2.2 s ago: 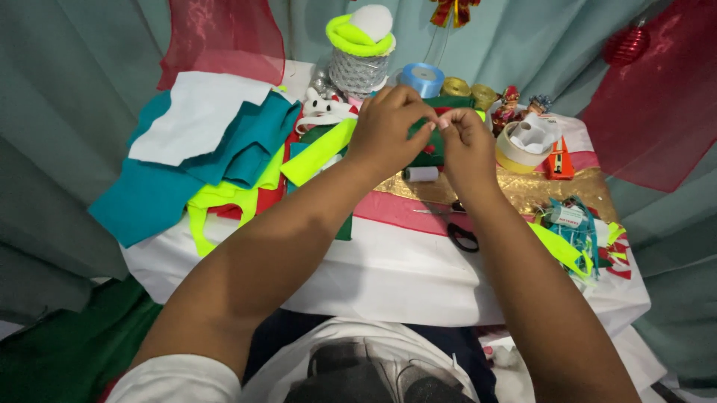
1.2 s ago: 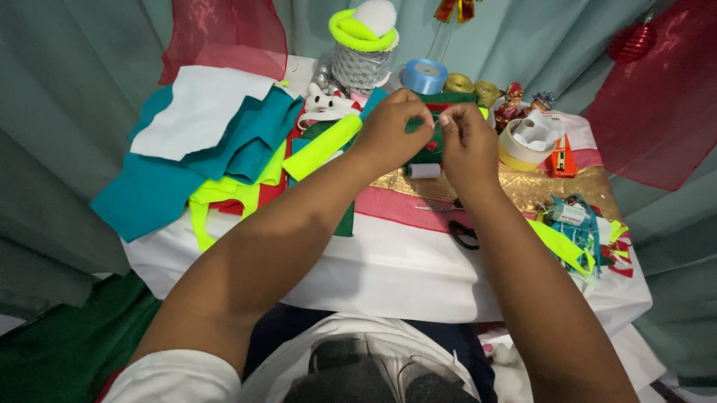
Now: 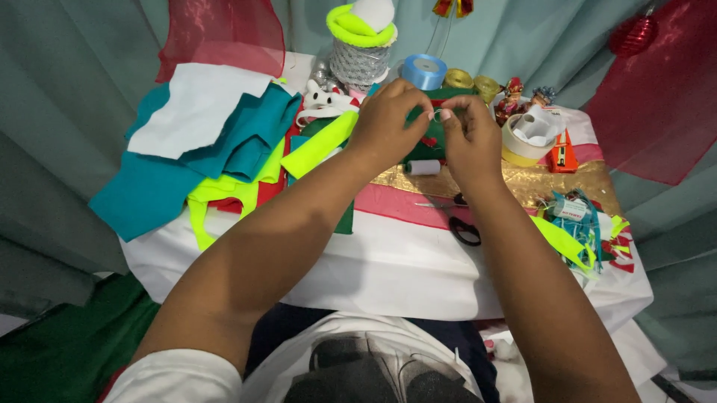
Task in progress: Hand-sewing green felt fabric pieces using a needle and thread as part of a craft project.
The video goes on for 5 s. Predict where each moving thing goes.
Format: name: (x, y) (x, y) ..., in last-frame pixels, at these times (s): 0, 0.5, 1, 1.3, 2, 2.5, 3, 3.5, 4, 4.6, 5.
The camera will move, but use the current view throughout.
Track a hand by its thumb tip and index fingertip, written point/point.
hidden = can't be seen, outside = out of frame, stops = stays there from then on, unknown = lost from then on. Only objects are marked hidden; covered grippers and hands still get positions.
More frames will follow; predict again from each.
white sewing thread: (437, 112) (438, 115) (434, 107) (432, 112) (442, 111) (450, 111) (432, 123) (427, 125) (450, 111) (460, 112) (451, 128)
sewing needle: hidden (431, 110) (430, 109) (429, 108) (428, 105) (427, 105) (427, 112) (426, 109) (441, 114) (452, 132) (445, 116)
left hand: (427, 116)/(429, 112) (424, 114)/(424, 109) (423, 112)/(424, 106) (421, 110)/(421, 105) (420, 108)/(420, 103) (421, 109)/(421, 98) (423, 100)/(428, 97) (420, 93)/(427, 91) (436, 115)/(439, 103) (445, 128)/(451, 121) (436, 114)/(441, 108)
right hand: (450, 110)/(446, 105) (455, 115)/(446, 115) (443, 111)/(439, 107) (437, 115)/(434, 108) (455, 116)/(449, 115) (465, 109)/(464, 109) (441, 126)/(433, 119) (437, 130)/(429, 124) (461, 104)/(456, 98) (476, 94)/(470, 92) (464, 105)/(462, 96)

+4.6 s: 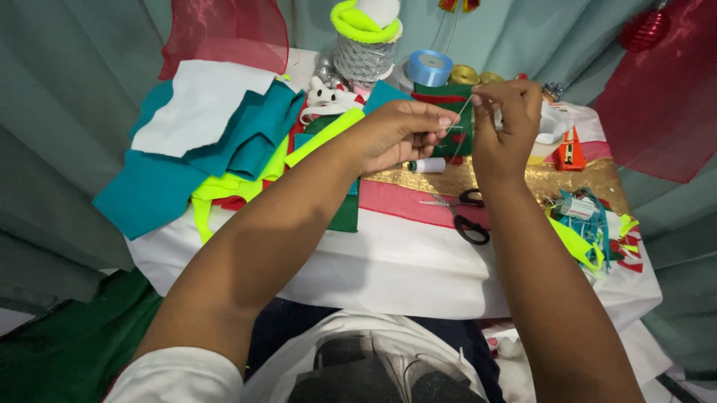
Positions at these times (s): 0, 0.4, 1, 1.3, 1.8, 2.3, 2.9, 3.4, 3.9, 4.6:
white sewing thread: (464, 107) (455, 124) (428, 125) (424, 129) (421, 134) (422, 136) (429, 130) (430, 129) (437, 126) (450, 117)
sewing needle: (456, 128) (448, 112) (442, 106) hidden hidden hidden hidden hidden hidden (438, 113)
left hand: (448, 124)/(454, 117) (439, 110)/(445, 104) (435, 105)/(439, 100) (433, 105)/(436, 99) (433, 110)/(435, 103) (426, 107)/(436, 94) (433, 115)/(436, 112) (431, 118)/(435, 117) (433, 119)/(439, 121) (429, 114)/(433, 111)
right hand: (481, 89)/(474, 87) (468, 101)/(466, 92) (447, 107)/(447, 107) (439, 111)/(439, 110) (436, 118)/(439, 114) (440, 122)/(441, 116) (444, 116)/(445, 113) (437, 119)/(450, 96) (438, 135)/(429, 106) (466, 120)/(450, 116)

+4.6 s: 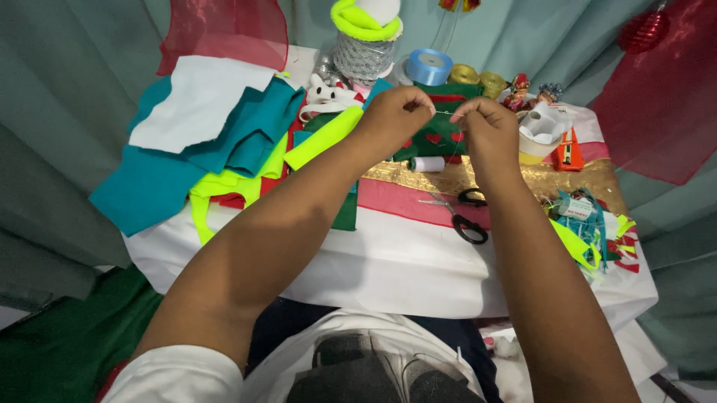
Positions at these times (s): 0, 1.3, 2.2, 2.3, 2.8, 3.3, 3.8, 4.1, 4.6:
white sewing thread: (451, 116) (436, 117) (434, 118) (434, 117) (442, 112) (444, 122) (434, 127) (429, 129) (425, 136)
sewing needle: (439, 112) (434, 98) (436, 104) (435, 103) (439, 108) hidden hidden hidden hidden
left hand: (430, 113)/(434, 111) (427, 105)/(433, 104) (429, 100)/(436, 97) (431, 97)/(437, 95) (433, 110)/(436, 100) (441, 118)/(444, 113) (435, 109)/(438, 106) (433, 109)/(436, 105) (431, 117)/(432, 112)
right hand: (467, 120)/(451, 115) (444, 120)/(438, 116) (445, 121)/(436, 119) (445, 122)/(435, 120) (456, 110)/(446, 105) (450, 106)/(453, 91) (445, 114)/(446, 110) (439, 117)/(441, 116) (438, 124)/(438, 123)

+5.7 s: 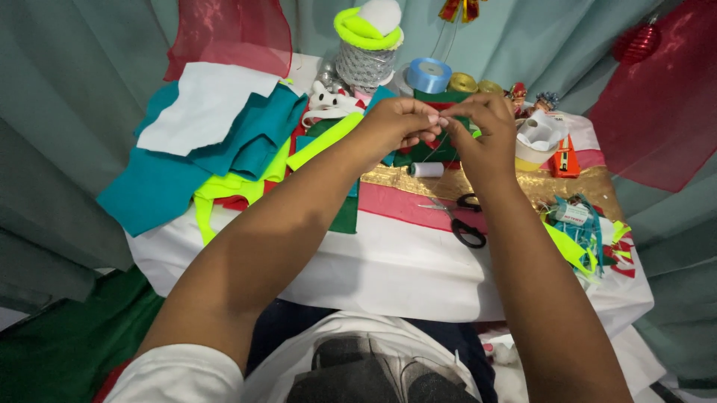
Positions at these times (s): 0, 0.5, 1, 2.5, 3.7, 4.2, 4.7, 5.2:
white sewing thread: (441, 134) (453, 118) (455, 123) (454, 123) (451, 123) (442, 139) (434, 142) (431, 136)
sewing needle: hidden (440, 111) (440, 112) (450, 133) hidden hidden hidden hidden
left hand: (437, 119)/(439, 114) (431, 116)/(435, 115) (431, 115)/(435, 115) (442, 131)/(446, 129) (430, 108)/(433, 128) (433, 105)/(436, 108) (429, 107)/(433, 109) (429, 107)/(430, 103)
right hand: (442, 118)/(445, 112) (457, 108)/(455, 102) (464, 105)/(461, 99) (459, 108)/(456, 103) (457, 108)/(455, 104) (441, 117)/(440, 110) (433, 121)/(430, 116) (432, 124)/(427, 121)

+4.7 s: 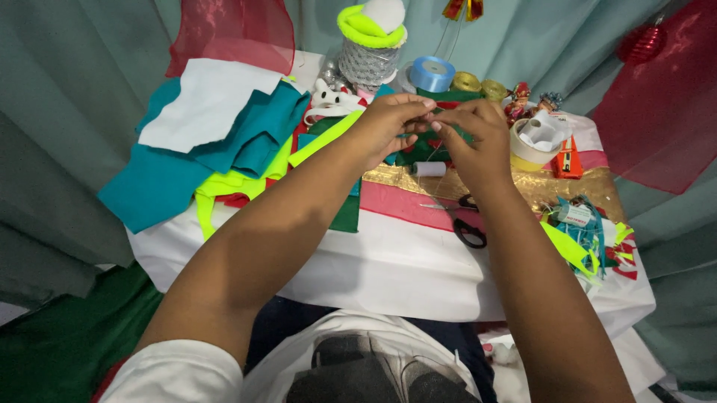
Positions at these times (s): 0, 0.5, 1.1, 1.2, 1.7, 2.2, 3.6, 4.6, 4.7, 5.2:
white sewing thread: (437, 140) (434, 134) (452, 115) (453, 115) (449, 130) (429, 134) (433, 134) (426, 138) stops
left hand: (431, 104)/(436, 107) (432, 105)/(433, 101) (435, 112)/(439, 99) (440, 118)/(444, 106) (445, 123)/(448, 119) (439, 115)/(442, 109) (433, 123)/(438, 116) (439, 132)/(442, 102) (433, 129)/(439, 100) (432, 128)/(440, 99)
right hand: (436, 119)/(432, 114) (435, 122)/(430, 119) (460, 110)/(458, 108) (464, 106)/(460, 103) (460, 113)/(465, 94) (444, 120)/(444, 114) (440, 129)/(440, 126) (441, 127)/(441, 124) stops

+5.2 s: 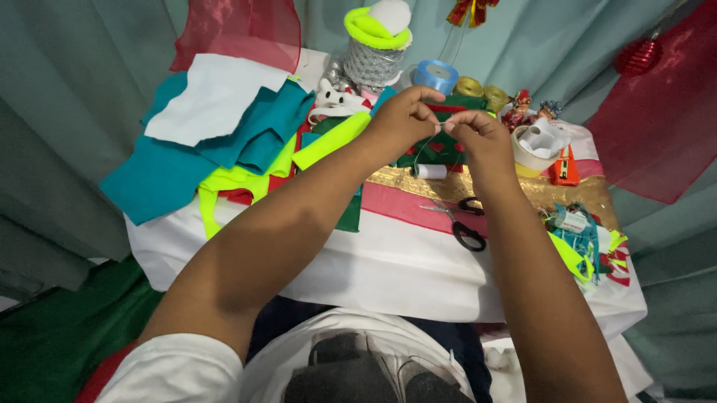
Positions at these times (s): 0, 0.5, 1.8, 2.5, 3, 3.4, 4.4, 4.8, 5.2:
white sewing thread: (430, 137) (443, 127) (444, 128) (459, 123) (466, 120) (469, 122) (429, 127) (432, 129) (456, 127)
sewing needle: (441, 123) hidden hidden (445, 114) (446, 115) (441, 113) (430, 110) (431, 115) (452, 123)
left hand: (436, 129)/(445, 101) (440, 129)/(452, 99) (442, 117)/(445, 117) (434, 119)/(434, 118) (437, 120)/(434, 120) (429, 122)/(431, 123) (430, 98)/(433, 97) (432, 100)/(438, 96) (449, 122)/(453, 109)
right hand: (447, 125)/(447, 120) (450, 121)/(454, 117) (447, 122)/(468, 96) (470, 113)/(465, 123) (481, 108)/(474, 115) (484, 108)/(477, 113) (427, 138)/(426, 133) (433, 133)/(428, 131) (467, 118)/(467, 125)

